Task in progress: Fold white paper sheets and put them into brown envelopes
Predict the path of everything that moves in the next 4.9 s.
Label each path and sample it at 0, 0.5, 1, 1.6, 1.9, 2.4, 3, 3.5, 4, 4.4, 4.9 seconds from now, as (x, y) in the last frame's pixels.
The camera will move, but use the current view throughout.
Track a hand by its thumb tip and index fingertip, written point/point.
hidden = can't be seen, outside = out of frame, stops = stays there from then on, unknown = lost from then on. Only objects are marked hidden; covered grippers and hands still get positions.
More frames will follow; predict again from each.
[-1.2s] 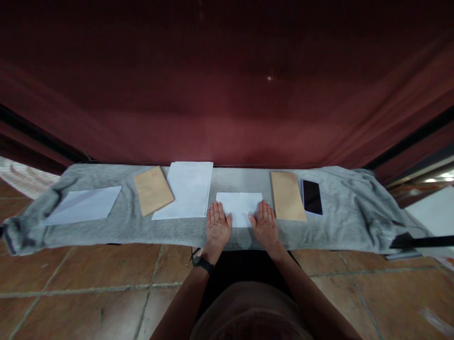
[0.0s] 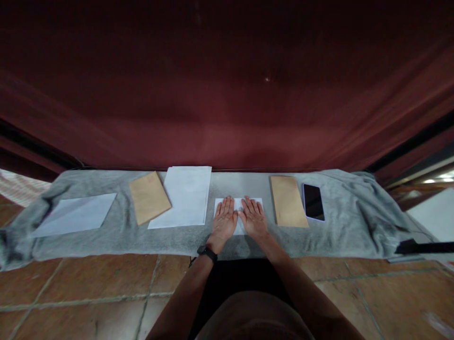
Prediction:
folded white paper sheet: (238, 215) (239, 216) (239, 216) (239, 215) (239, 216) (240, 217) (240, 216) (239, 214) (240, 215) (239, 216) (238, 226)
left hand: (234, 213)/(233, 200) (230, 212)/(224, 199) (228, 215)/(219, 203) (234, 221)/(230, 208) (227, 218)/(220, 206) (232, 229)/(229, 214) (229, 241)/(224, 224) (241, 221)/(242, 208) (236, 211)/(236, 199) (230, 206)/(231, 197) (224, 213)/(223, 215)
right hand: (241, 213)/(242, 201) (247, 211)/(255, 198) (250, 211)/(260, 199) (243, 224)/(245, 210) (249, 224)/(255, 209) (251, 230)/(255, 214) (254, 241)/(259, 223) (243, 219)/(242, 208) (244, 212)/(248, 199) (250, 216)/(255, 203) (257, 238)/(257, 221)

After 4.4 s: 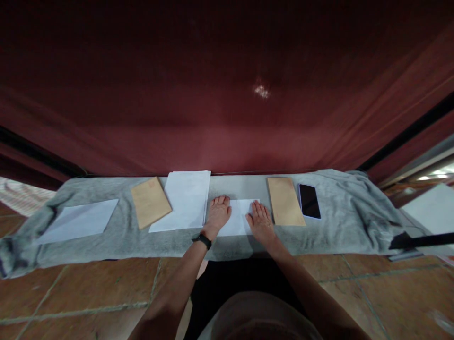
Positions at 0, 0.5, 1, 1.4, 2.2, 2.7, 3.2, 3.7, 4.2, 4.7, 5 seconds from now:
folded white paper sheet: (238, 217) (237, 227) (237, 232) (241, 218) stops
left hand: (229, 207)/(229, 199) (223, 215)/(222, 216) (220, 235)/(219, 236) (223, 225)/(219, 222) (242, 236)/(247, 222) (243, 238)/(244, 221) (236, 238)/(227, 221) (255, 244)/(255, 226) (255, 246)/(258, 230) (249, 240)/(249, 223) (245, 232)/(243, 217)
right hand: (248, 216)/(253, 204) (256, 238)/(255, 221) (259, 249)/(246, 239) (257, 231)/(255, 234) (253, 233)/(251, 219) (247, 241)/(250, 223) (253, 242)/(256, 223) (257, 241)/(256, 224) (251, 231)/(248, 217) (250, 231)/(250, 216) (249, 229)/(252, 215)

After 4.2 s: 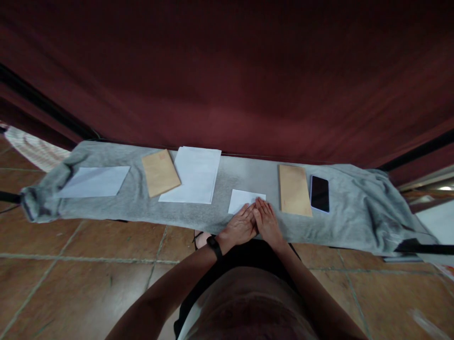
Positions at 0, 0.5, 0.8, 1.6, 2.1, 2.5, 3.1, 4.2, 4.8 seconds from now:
left hand: (258, 228)/(263, 213) (253, 221)/(255, 206) (250, 214)/(249, 199) (245, 205)/(244, 192) (248, 207)/(250, 194) (242, 204)/(240, 191) (235, 204)/(232, 191) (223, 205)/(221, 190) (248, 218)/(251, 203)
right hand: (256, 213)/(255, 200) (255, 213)/(257, 200) (254, 212)/(258, 199) (256, 208)/(260, 197) (252, 206)/(253, 195) (254, 207)/(261, 195) (258, 202)/(262, 193) (258, 210)/(250, 209) (250, 213)/(246, 202)

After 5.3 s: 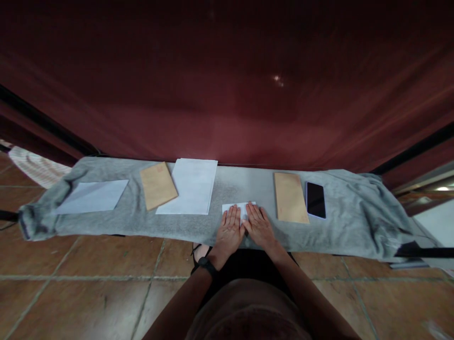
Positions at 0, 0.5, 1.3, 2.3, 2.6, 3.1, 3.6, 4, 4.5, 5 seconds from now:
left hand: (241, 225)/(240, 210) (235, 225)/(226, 209) (239, 226)/(237, 210) (244, 245)/(244, 223) (241, 247)/(240, 223) (240, 247)/(239, 223) (236, 249)/(232, 222) (245, 235)/(242, 215) (245, 223)/(240, 206) (239, 221)/(240, 206)
right hand: (245, 222)/(245, 207) (251, 223)/(253, 208) (251, 208)/(248, 202) (253, 238)/(256, 220) (254, 239)/(257, 221) (243, 240)/(244, 221) (250, 239)/(254, 220) (250, 238)/(253, 220) (252, 235)/(253, 220) (243, 221)/(245, 206)

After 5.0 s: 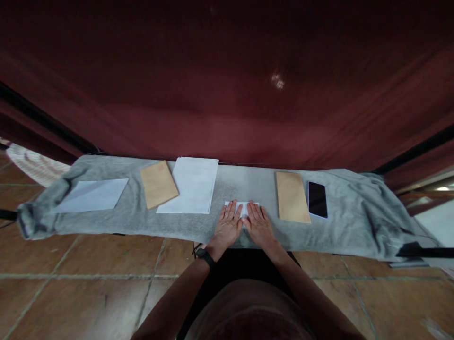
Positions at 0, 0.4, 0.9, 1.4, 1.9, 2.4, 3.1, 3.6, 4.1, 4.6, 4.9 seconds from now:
left hand: (240, 221)/(241, 206) (237, 217)/(231, 202) (243, 219)/(239, 204) (257, 223)/(257, 209) (260, 216)/(259, 202) (258, 233)/(261, 219) (245, 247)/(247, 226) unknown
right hand: (245, 220)/(246, 205) (252, 220)/(255, 206) (254, 220)/(258, 206) (258, 233)/(254, 222) (261, 236)/(254, 226) (262, 236)/(255, 228) (261, 238)/(255, 227) (262, 239)/(256, 228) (253, 232)/(249, 219) (245, 228)/(247, 212) unknown

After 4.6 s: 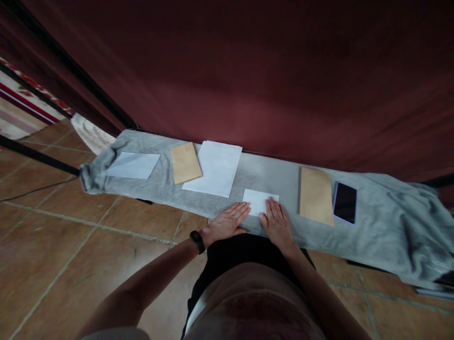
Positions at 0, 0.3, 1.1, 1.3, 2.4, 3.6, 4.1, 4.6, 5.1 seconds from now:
left hand: (246, 233)/(250, 211) (246, 229)/(249, 208) (277, 225)/(274, 205) (273, 218)/(269, 198) (257, 206)/(254, 191) (278, 216)/(281, 203) (273, 232)/(279, 215) (260, 234)/(265, 215) (250, 231)/(253, 211)

